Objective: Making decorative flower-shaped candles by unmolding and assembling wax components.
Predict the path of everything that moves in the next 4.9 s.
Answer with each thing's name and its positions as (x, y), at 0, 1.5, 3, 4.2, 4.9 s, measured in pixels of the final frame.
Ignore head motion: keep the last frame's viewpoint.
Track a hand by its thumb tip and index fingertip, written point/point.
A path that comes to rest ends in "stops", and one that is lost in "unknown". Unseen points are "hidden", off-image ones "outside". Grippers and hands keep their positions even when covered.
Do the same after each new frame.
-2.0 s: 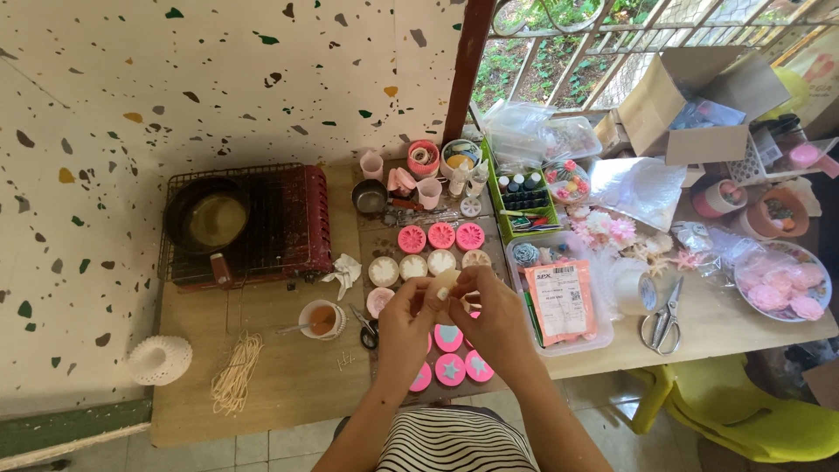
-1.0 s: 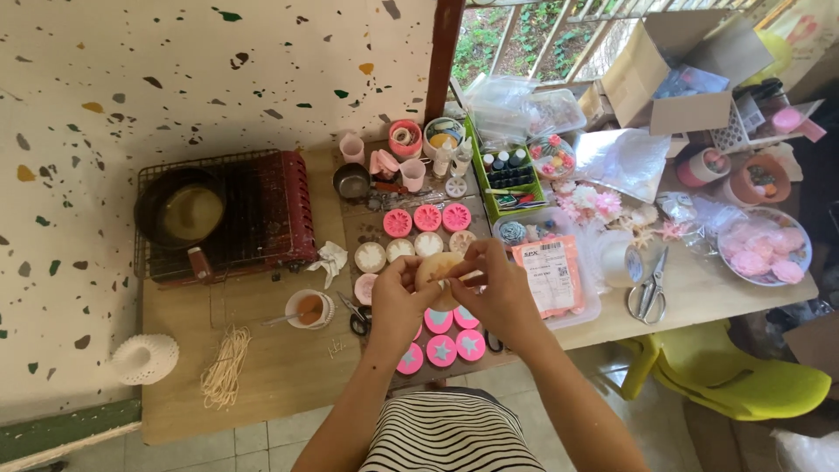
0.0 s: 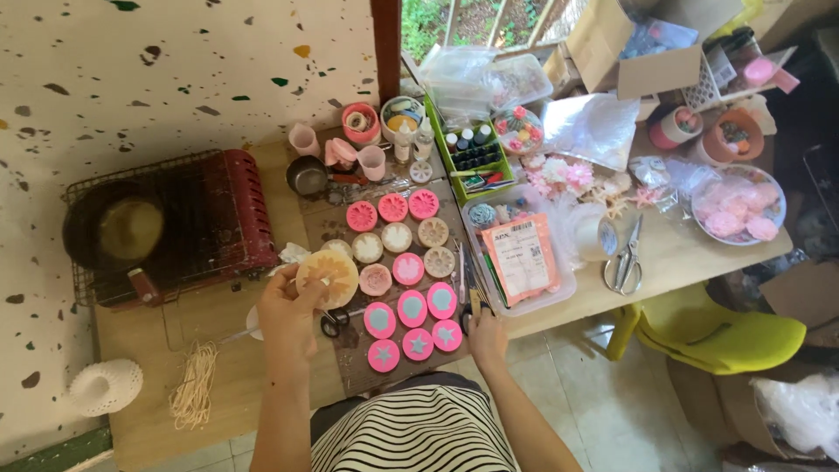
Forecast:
round beige silicone flower mold: (328, 279) (377, 270) (418, 278) (400, 289) (386, 292)
long wooden skewer: hidden (502, 328) (539, 310) (532, 286) (507, 288)
left hand: (319, 280)/(310, 268) (371, 268)/(365, 252) (397, 274)/(400, 261) (395, 293)/(384, 268) (382, 294)/(368, 274)
right hand: (473, 315)/(483, 314) (524, 357)/(524, 359) (484, 296)/(507, 291) (473, 285)/(488, 276) (439, 296)/(462, 284)

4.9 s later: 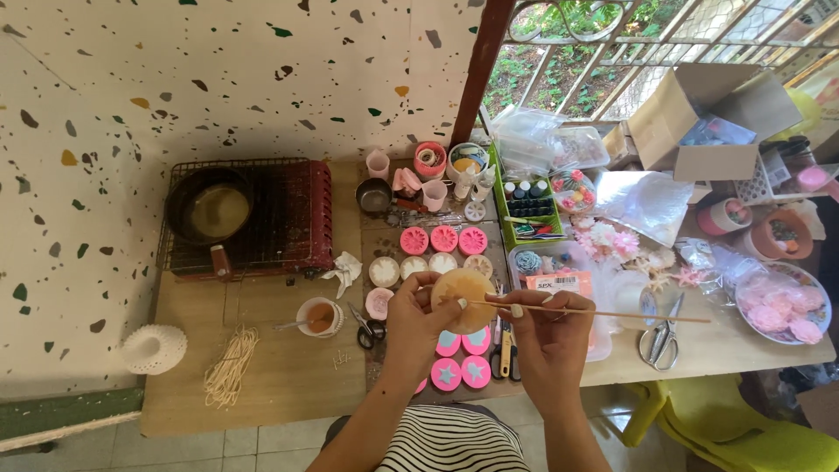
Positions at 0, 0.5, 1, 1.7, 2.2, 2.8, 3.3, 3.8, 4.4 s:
round beige silicone flower mold: (463, 300) (460, 301) (459, 301) (455, 297) (455, 304) (464, 323) (464, 322) (464, 319) (464, 316)
long wooden skewer: (589, 312) (583, 308) (577, 314) (558, 323) (576, 323) (563, 274) (558, 274) (550, 276) (532, 279)
left hand: (460, 301)/(447, 281) (454, 302)/(443, 281) (448, 300)/(442, 280) (444, 299)/(429, 269) (450, 305)/(430, 267) (458, 321)/(456, 271) (460, 316)/(456, 273) (457, 311)/(450, 268) (462, 308)/(449, 273)
right hand: (521, 309)/(545, 302) (514, 308)/(539, 301) (508, 311)/(533, 306) (489, 309)/(511, 304) (505, 316)/(528, 311) (510, 306)/(530, 289) (510, 302)/(529, 288) (500, 303)/(516, 288) (493, 305)/(505, 287)

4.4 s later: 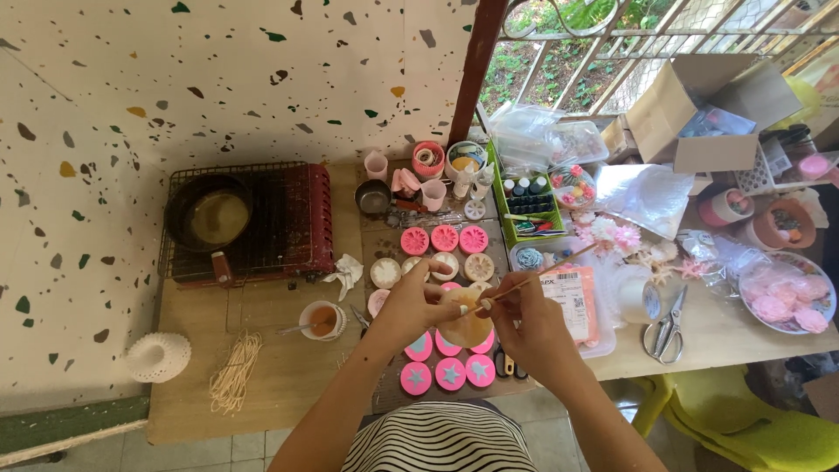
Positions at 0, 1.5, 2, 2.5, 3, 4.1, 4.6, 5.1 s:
round beige silicone flower mold: (464, 317) (458, 287) (454, 286) (441, 281) (435, 240) (379, 243) stops
round beige silicone flower mold: (384, 273) (384, 273) (384, 273) (384, 273) (384, 273) (384, 272) (372, 268) (384, 291)
left hand: (461, 310)/(448, 275) (440, 291)/(440, 284) (435, 290)/(436, 283) (412, 280)/(423, 279) (377, 279)/(384, 271) (294, 338)/(311, 337) (324, 327)/(319, 322) (389, 294)/(394, 286)
right hand: (493, 306)/(504, 288) (462, 299)/(472, 289) (457, 287)/(464, 284) (485, 275)/(476, 267) (451, 247)/(450, 239) (392, 276)/(393, 262) (385, 270)/(381, 255) (410, 276)/(418, 286)

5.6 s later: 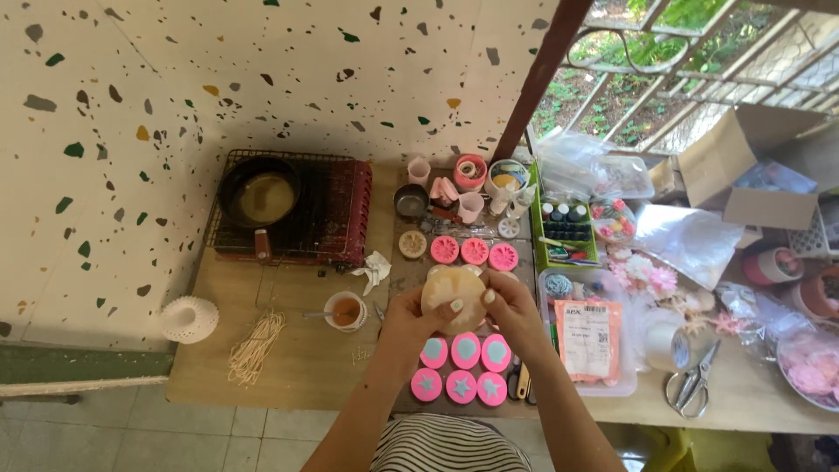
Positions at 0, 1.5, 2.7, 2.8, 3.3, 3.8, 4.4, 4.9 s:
round beige silicone flower mold: (454, 298) (466, 306) (477, 296) (475, 291) (476, 302) (470, 291) (484, 303) (485, 311)
left hand: (457, 310)/(458, 303) (465, 303)/(467, 294) (474, 293)/(480, 291) (476, 291)/(475, 285) (466, 285)/(477, 289) (462, 283)/(469, 287) (457, 278)/(470, 297) (456, 282)/(473, 305)
right hand: (480, 293)/(474, 301) (480, 308)/(476, 308) (510, 296)/(487, 291) (499, 297)/(486, 297) (489, 332)/(487, 330) (488, 319)/(490, 292) (468, 324)/(505, 278) (465, 333)/(503, 287)

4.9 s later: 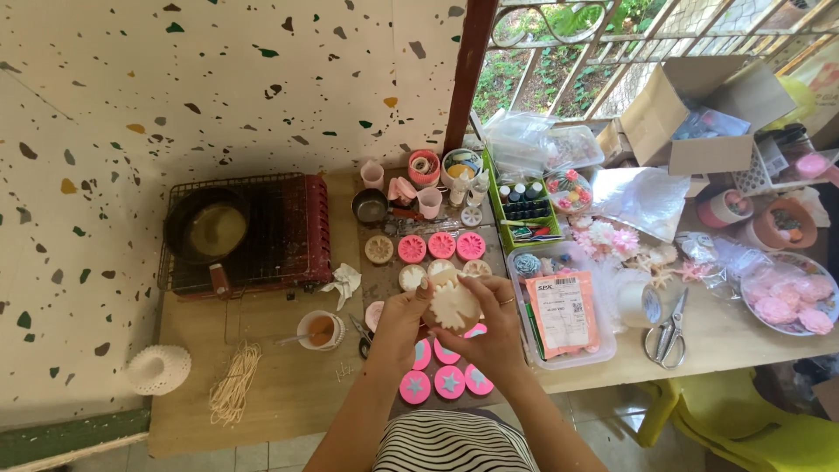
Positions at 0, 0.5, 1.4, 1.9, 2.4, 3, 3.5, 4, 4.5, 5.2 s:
round beige silicone flower mold: (452, 303) (458, 305) (379, 303) (335, 299) (328, 293) (318, 284) (284, 330) (302, 327) (356, 308) (390, 312)
white wax flower: (452, 304) (459, 302) (554, 293) (661, 272) hidden hidden hidden hidden hidden hidden
left hand: (420, 279)/(442, 298) (429, 284)/(447, 304) (360, 302)/(373, 294) (323, 316)/(331, 306) unknown
right hand: (436, 328)/(464, 276) (452, 321)/(473, 278) (562, 297)/(557, 295) (663, 270)/(676, 268) (653, 255)/(657, 254) (463, 310)/(462, 298) (361, 364)/(363, 362) (361, 365)/(365, 350) (404, 336)/(401, 319) (402, 325)/(396, 314)

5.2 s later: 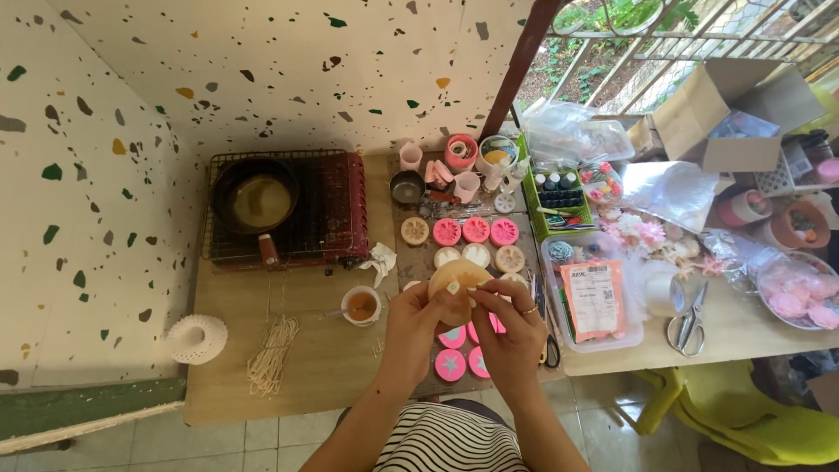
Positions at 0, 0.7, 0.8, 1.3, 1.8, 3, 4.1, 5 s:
round beige silicone flower mold: (460, 291) (467, 290) (468, 289) (477, 292) (482, 291) (419, 264) (410, 259) (410, 259)
beige silicone mold filled with white wax: (447, 258) (447, 258) (447, 258) (447, 258) (447, 258) hidden (440, 254) (476, 310)
left hand: (447, 288)/(458, 293) (456, 284)/(464, 287) (458, 286)/(466, 288) (462, 286)/(470, 295) (467, 284)/(474, 294) (368, 339)/(383, 334) (384, 314)/(395, 316) (484, 315)/(485, 296)
right hand: (477, 304)/(475, 291) (479, 298)/(477, 287) (479, 298)/(478, 287) (481, 299)/(479, 286) (481, 297)/(484, 287) (431, 263)/(432, 252) (438, 258)/(443, 263) (500, 281)/(486, 275)

